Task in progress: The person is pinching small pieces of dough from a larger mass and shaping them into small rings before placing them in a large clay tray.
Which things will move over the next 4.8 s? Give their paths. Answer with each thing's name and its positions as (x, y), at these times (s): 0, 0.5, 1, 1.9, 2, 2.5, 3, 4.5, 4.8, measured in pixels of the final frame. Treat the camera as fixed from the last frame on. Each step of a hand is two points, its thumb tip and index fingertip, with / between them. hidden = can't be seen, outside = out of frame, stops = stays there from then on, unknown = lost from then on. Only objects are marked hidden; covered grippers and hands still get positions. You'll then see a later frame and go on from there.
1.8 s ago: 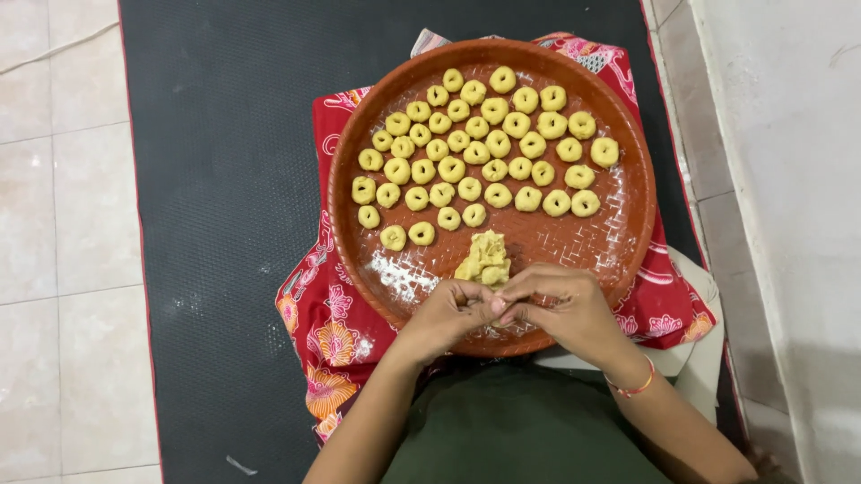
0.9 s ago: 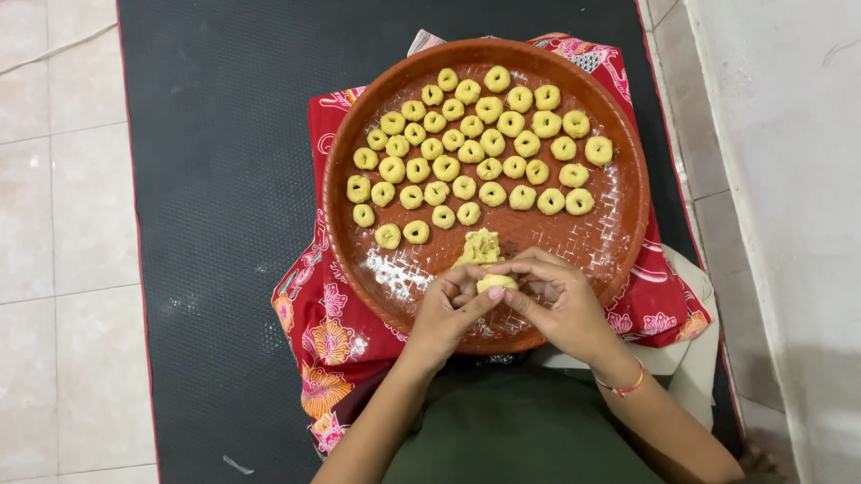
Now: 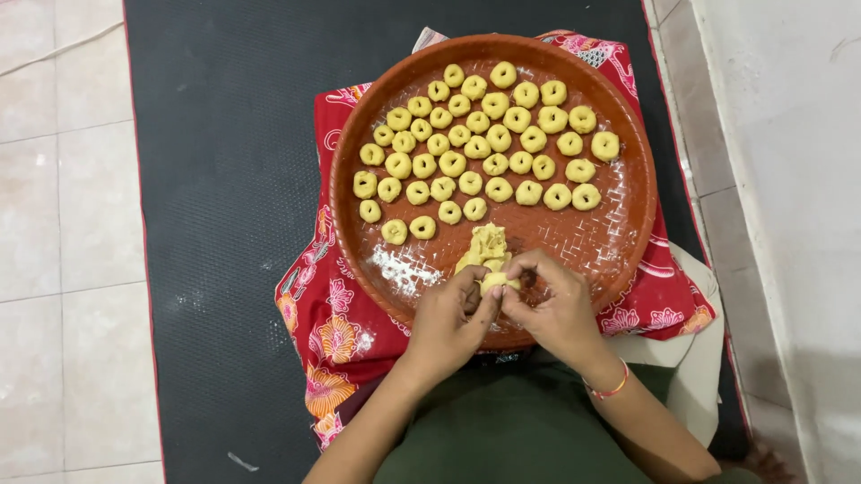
small yellow dough ring: (498, 282) (491, 282) (484, 267) (468, 270) (468, 268) (467, 264) (480, 268) (478, 271) (474, 270)
left hand: (498, 293)/(496, 283) (494, 297)/(495, 288) (478, 281)/(475, 271) (458, 280)/(461, 274) (460, 277)/(459, 269) (472, 276)/(463, 263) (485, 283)/(488, 269) (472, 272)/(476, 281) (467, 265)/(472, 281)
right hand: (499, 291)/(506, 277) (498, 287)/(507, 290) (490, 278)/(487, 247) (464, 281)/(461, 277) (471, 281)/(461, 269) (472, 270)/(467, 248) (494, 270)/(485, 250) (468, 293)/(468, 252) (466, 291)/(465, 254)

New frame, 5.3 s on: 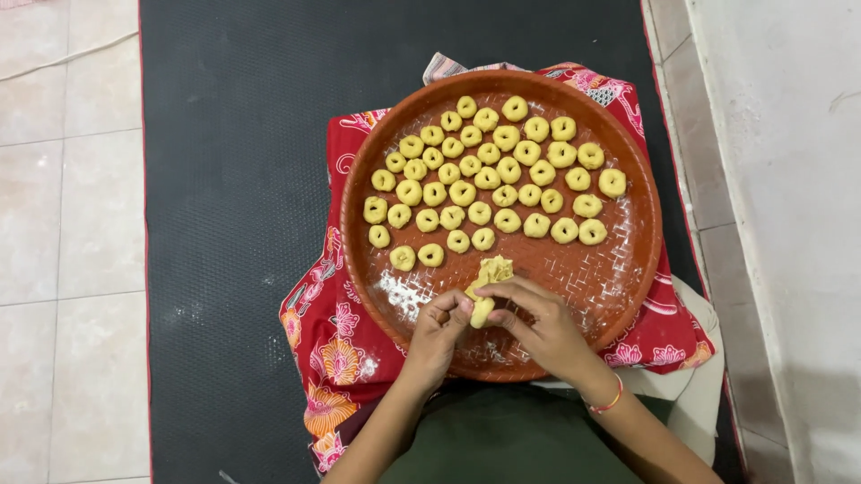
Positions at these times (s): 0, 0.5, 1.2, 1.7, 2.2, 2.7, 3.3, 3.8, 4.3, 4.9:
small yellow dough ring: (482, 311) (487, 322) (483, 312) (485, 311) (487, 311) (485, 311) (483, 312) (493, 308) (495, 311) (508, 318)
left hand: (469, 298)/(475, 314) (476, 300)/(481, 322) (471, 294)/(479, 317) (478, 301)/(477, 319) (477, 300)/(477, 317) (465, 295)/(476, 316) (474, 294)/(477, 313) (487, 311)/(488, 311) (486, 315)/(483, 322) (489, 334)/(479, 337)
right hand: (490, 313)/(477, 292) (489, 322)/(489, 312) (488, 310)/(484, 296) (472, 330)/(470, 296) (472, 331)/(472, 296) (476, 331)/(476, 295) (473, 336)/(474, 293) (481, 332)/(475, 290) (491, 333)/(482, 297) (502, 330)/(490, 313)

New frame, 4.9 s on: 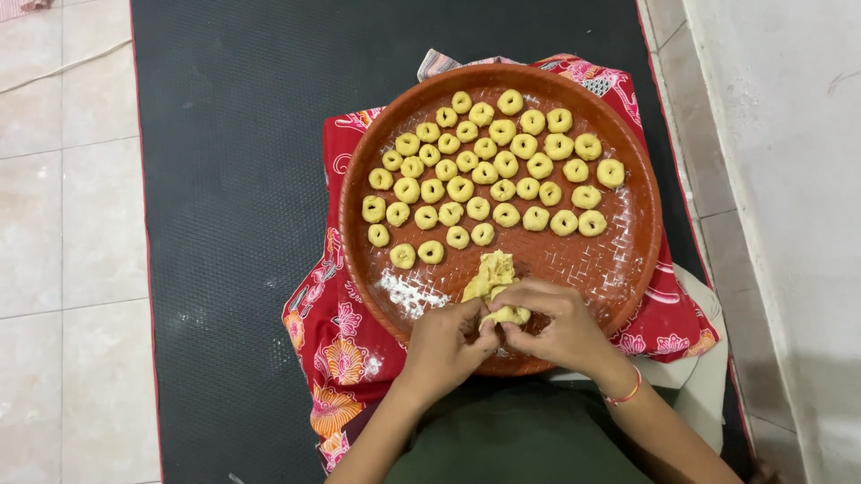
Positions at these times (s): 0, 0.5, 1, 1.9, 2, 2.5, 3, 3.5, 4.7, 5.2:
small yellow dough ring: (509, 315) (509, 313) (511, 316) (547, 277) (547, 275) (514, 299) (519, 293) (505, 304) (507, 305) (511, 307)
left hand: (490, 331)/(480, 334) (491, 335)/(481, 338) (489, 338)/(479, 344) (479, 296)/(488, 288) (480, 300)/(485, 295) (515, 312)/(500, 294) (510, 310)/(503, 291) (506, 315)/(504, 303) (511, 324)/(507, 310) (514, 324)/(513, 314)
right hand: (502, 326)/(490, 309) (508, 325)/(492, 309) (510, 326)/(494, 309) (537, 285)/(532, 263) (536, 283)/(531, 259) (508, 318)/(505, 288) (517, 303)/(516, 282) (506, 313)/(506, 297) (511, 313)/(511, 294) (517, 308)/(513, 290)

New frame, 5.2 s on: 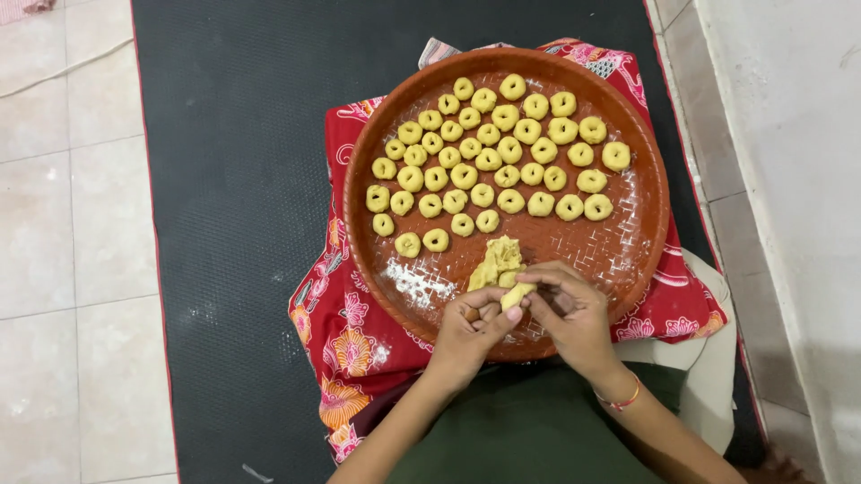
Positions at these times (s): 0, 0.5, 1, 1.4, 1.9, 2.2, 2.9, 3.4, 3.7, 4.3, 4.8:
small yellow dough ring: (517, 294) (512, 292) (504, 288) (507, 271) (506, 277) (506, 285) (506, 279) (504, 270) (502, 272) (508, 278) (511, 283)
left hand: (520, 312)/(518, 302) (502, 298)/(513, 289) (496, 281)/(500, 288) (506, 284)/(506, 280) (503, 271)/(500, 269) (505, 277)/(505, 277) (515, 290)/(506, 276) (506, 286)/(503, 277) (507, 277)/(509, 273) (506, 285)/(514, 283) (513, 299)/(514, 294)
right hand: (522, 296)/(518, 278) (520, 294)/(515, 272) (502, 301)/(502, 272) (509, 282)/(496, 260) (514, 270)/(505, 264) (508, 278)/(506, 270) (509, 274)/(507, 269) (501, 285)/(503, 256) (507, 283)/(502, 257) (517, 284)/(511, 258) (521, 290)/(521, 261)

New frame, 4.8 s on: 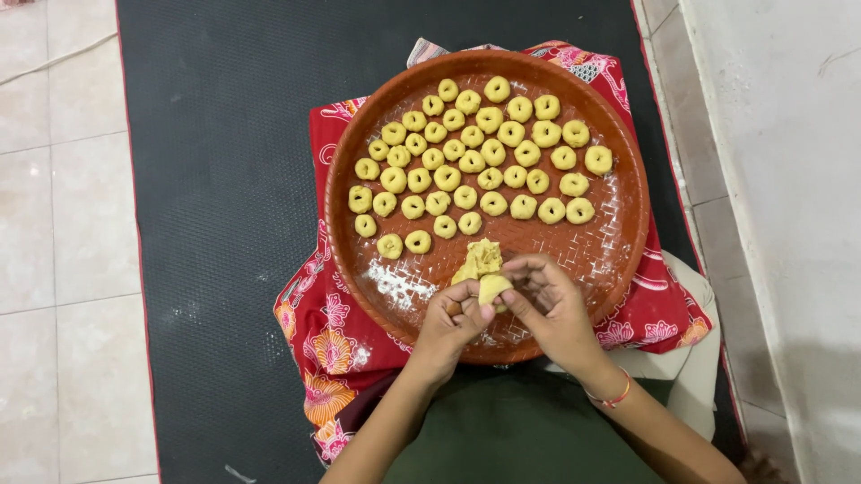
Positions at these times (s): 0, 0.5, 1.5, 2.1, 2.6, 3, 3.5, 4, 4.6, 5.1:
small yellow dough ring: (494, 288) (496, 288) (493, 298) (494, 301) (498, 285) (502, 289) (494, 296) (488, 297) (613, 210) (609, 208)
left hand: (495, 304)/(497, 299) (486, 297)/(492, 294) (495, 308)/(492, 300) (497, 310)/(496, 300) (498, 308)/(488, 297) (500, 305)/(493, 296) (501, 314)/(490, 300) (494, 305)/(496, 301) (407, 282)/(405, 278) (386, 301)/(381, 293)
right hand: (504, 295)/(504, 266) (502, 296)/(502, 271) (492, 297)/(492, 286) (503, 296)/(502, 286) (503, 286)/(503, 266) (507, 284)/(504, 269) (498, 297)/(497, 277) (494, 301)/(491, 285) (615, 214)/(630, 189) (620, 204)/(609, 195)

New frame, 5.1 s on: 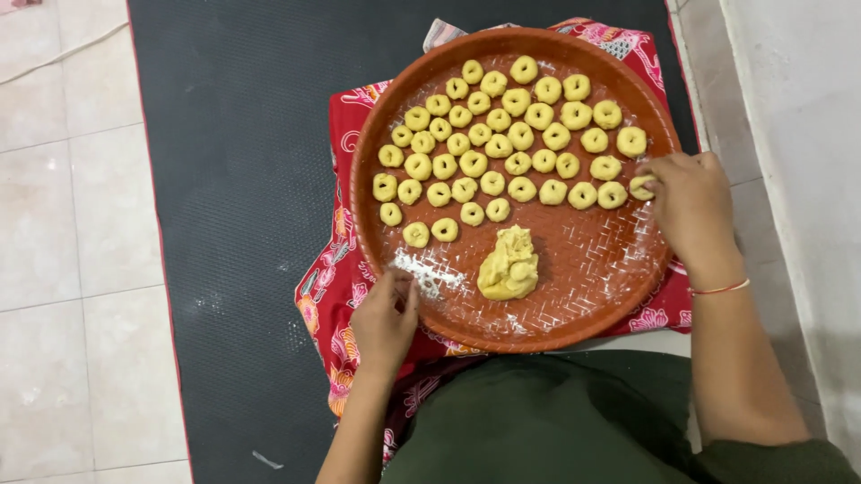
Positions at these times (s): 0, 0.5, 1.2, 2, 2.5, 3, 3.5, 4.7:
large yellow dough lump: (509, 265) (509, 265) (517, 270) (522, 272) (523, 277) (523, 271) (523, 267) (515, 273)
small ragged dough piece: hidden hidden hidden hidden hidden (535, 279) (533, 291) (569, 251)
left hand: (412, 287)/(407, 279) (415, 291)/(411, 283) (532, 300)/(494, 260) (525, 289)/(510, 270) (509, 280)/(511, 270) (504, 280)/(510, 268) (509, 283)/(511, 270) (507, 307)/(483, 294)
right hand: (655, 184)/(642, 174) (637, 187)/(631, 171) (514, 282)/(506, 252) (522, 261)/(515, 273) (524, 270)/(528, 283) (530, 272)/(545, 282) (534, 285)/(548, 291) (586, 212)/(574, 226)

